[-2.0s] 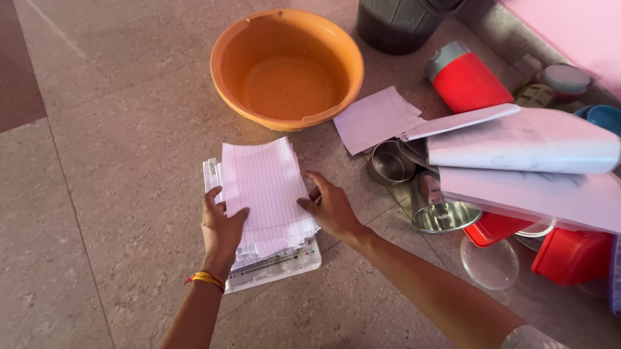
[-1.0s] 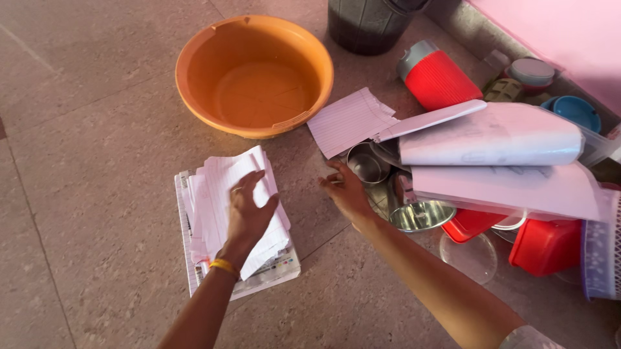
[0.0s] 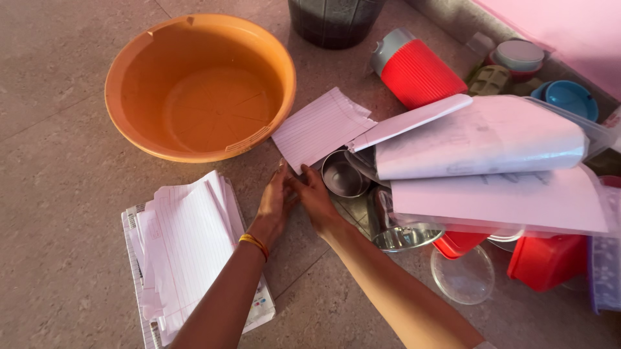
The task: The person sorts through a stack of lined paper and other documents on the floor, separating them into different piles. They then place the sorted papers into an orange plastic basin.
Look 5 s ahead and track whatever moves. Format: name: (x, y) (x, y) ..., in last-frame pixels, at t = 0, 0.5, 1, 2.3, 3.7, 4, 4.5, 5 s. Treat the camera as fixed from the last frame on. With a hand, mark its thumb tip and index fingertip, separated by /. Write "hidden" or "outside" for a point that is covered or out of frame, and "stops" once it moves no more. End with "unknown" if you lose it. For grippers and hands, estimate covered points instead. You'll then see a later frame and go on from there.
torn lined paper sheets: (320, 129) (296, 142) (346, 152) (241, 228) (198, 248) (200, 250) (194, 247) (186, 255)
left hand: (281, 162)/(284, 168) (263, 170)/(275, 177) (287, 180)/(284, 177) (228, 265)/(234, 241) (210, 277)/(172, 253) (213, 277)/(169, 256) (213, 277)/(173, 252) (265, 250)/(248, 212)
right hand: (290, 176)/(301, 167) (312, 161)/(309, 160) (362, 163)/(361, 151) (309, 249)/(305, 218) (241, 264)/(225, 238) (237, 270)/(226, 243) (240, 275)/(226, 244) (334, 207)/(331, 176)

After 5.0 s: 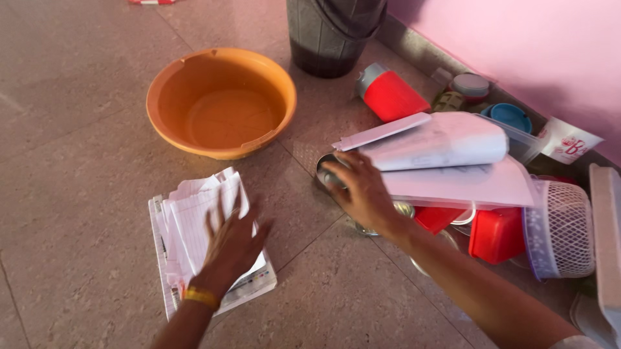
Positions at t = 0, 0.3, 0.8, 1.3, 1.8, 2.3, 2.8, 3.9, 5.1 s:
folded lined paper sheets: (383, 132) (383, 132) (383, 132) (382, 121) (379, 150) (351, 167) (328, 182) (312, 213) (309, 222)
left hand: (273, 221)/(259, 194) (313, 188)/(320, 187) (332, 171)/(341, 160) (343, 158)/(351, 148) (334, 152)/(340, 148) (316, 161)/(318, 150) (293, 196)/(269, 185) (263, 191)/(271, 190) (288, 207)/(283, 200)
right hand: (326, 187)/(324, 164) (378, 172)/(375, 154) (392, 172)/(390, 156) (391, 168)/(390, 142) (391, 166)/(404, 147) (365, 176)/(370, 163) (353, 183)/(352, 175) (358, 182)/(349, 173) (346, 198)/(340, 179)

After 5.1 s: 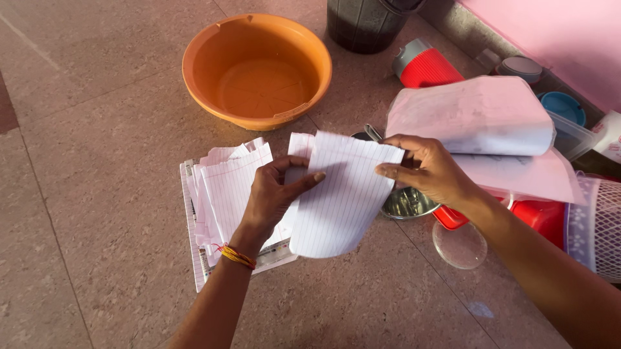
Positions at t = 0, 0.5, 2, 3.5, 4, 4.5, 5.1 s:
folded lined paper sheets: (340, 194) (326, 206) (339, 186) (339, 159) (332, 139) (257, 148) (242, 199)
left hand: (320, 176)/(314, 171) (309, 169)/(307, 171) (283, 148)/(262, 136) (290, 165)/(294, 153) (285, 153)/(247, 125) (242, 167)/(213, 147) (223, 230)/(219, 186)
right hand: (379, 172)/(373, 155) (381, 216)/(370, 193) (394, 149)/(392, 137) (381, 164)/(374, 140) (381, 147)/(375, 148) (301, 166)/(308, 136) (273, 207)/(261, 179)

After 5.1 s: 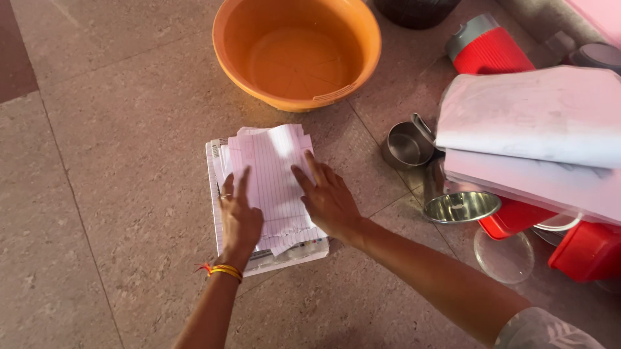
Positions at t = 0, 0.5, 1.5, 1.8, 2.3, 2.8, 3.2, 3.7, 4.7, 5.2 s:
folded lined paper sheets: (275, 186) (276, 172) (287, 187) stops
white notebook cover with orange Nova logo: (532, 116) (532, 116) (532, 116) (533, 109) (456, 188) (443, 185) stops
folded V Park newspaper: hidden hidden hidden hidden (461, 112) (446, 123) (445, 123) (444, 122) (436, 94) (486, 72)
left hand: (250, 214)/(248, 168) (274, 199)/(253, 173) (309, 186)/(297, 157) (327, 188)/(315, 159) (350, 198)/(343, 165) (350, 201)/(345, 157) (357, 209)/(362, 177) (358, 211)/(364, 176) (347, 194)/(344, 159) (340, 154)/(295, 93)
right hand: (305, 196)/(295, 165) (291, 206)/(295, 167) (570, 112)/outside (580, 127)/(586, 112) (538, 213)/(514, 202) (479, 179)/(494, 144) (460, 156)/(457, 142) (460, 131)/(467, 133) (472, 115)/(471, 119) (599, 28)/(570, 61)

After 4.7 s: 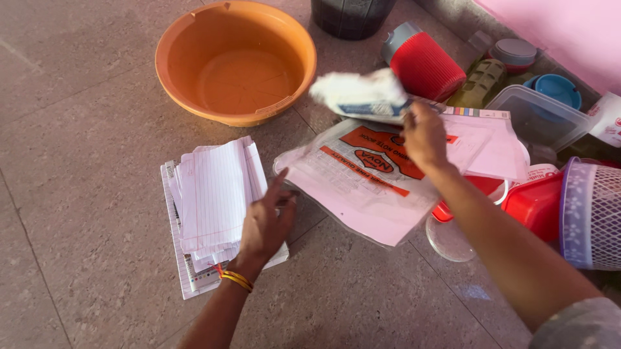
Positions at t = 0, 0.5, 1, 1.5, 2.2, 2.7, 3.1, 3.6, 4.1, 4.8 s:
stack of lined papers and newspapers: (219, 215) (219, 215) (219, 215) (229, 219) (229, 212) (156, 203) (188, 178) (245, 218) (232, 209) (236, 227)
folded lined paper sheets: (215, 196) (215, 196) (221, 195) (224, 195) (223, 190) (122, 181) (153, 163) (230, 201) (218, 191) (224, 210)
folded V Park newspaper: (361, 97) (329, 80) (262, 149) (297, 191) (313, 185) (289, 197) (280, 244) (272, 279) stops
left hand: (293, 199)/(286, 166) (260, 162)/(214, 111) (211, 170)/(218, 148) (225, 217)/(156, 215) (208, 211)/(199, 199) (122, 222)/(130, 207) (165, 205)/(177, 195) (233, 228)/(232, 221) (222, 221)/(198, 219) (232, 222)/(182, 219)
right hand: (401, 112)/(402, 116) (439, 32)/(430, 60) (311, 153)/(305, 111) (318, 185)/(318, 161) (333, 181)/(332, 156) (313, 189)/(309, 166) (283, 197)/(287, 186) (307, 173)/(291, 193) (291, 174)/(277, 186) (354, 160)/(360, 158)

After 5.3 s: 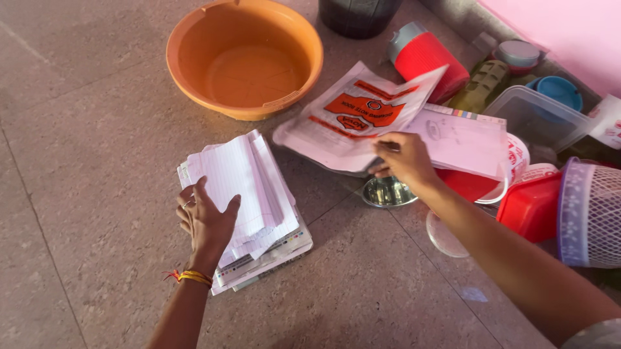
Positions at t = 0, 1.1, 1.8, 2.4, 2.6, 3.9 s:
white notebook cover with orange Nova logo: (359, 116) (391, 168) (358, 92) (351, 111) (342, 127) (208, 184)
left hand: (239, 202)/(202, 178) (298, 185)/(302, 159) (250, 147)/(274, 154) (268, 161)/(267, 151) (272, 175)/(244, 138) (216, 202)/(219, 182)
right hand: (378, 146)/(374, 144) (500, 155)/(486, 151) (430, 156)/(415, 159) (440, 137)/(434, 131) (431, 133)/(428, 126) (294, 169)/(286, 166)

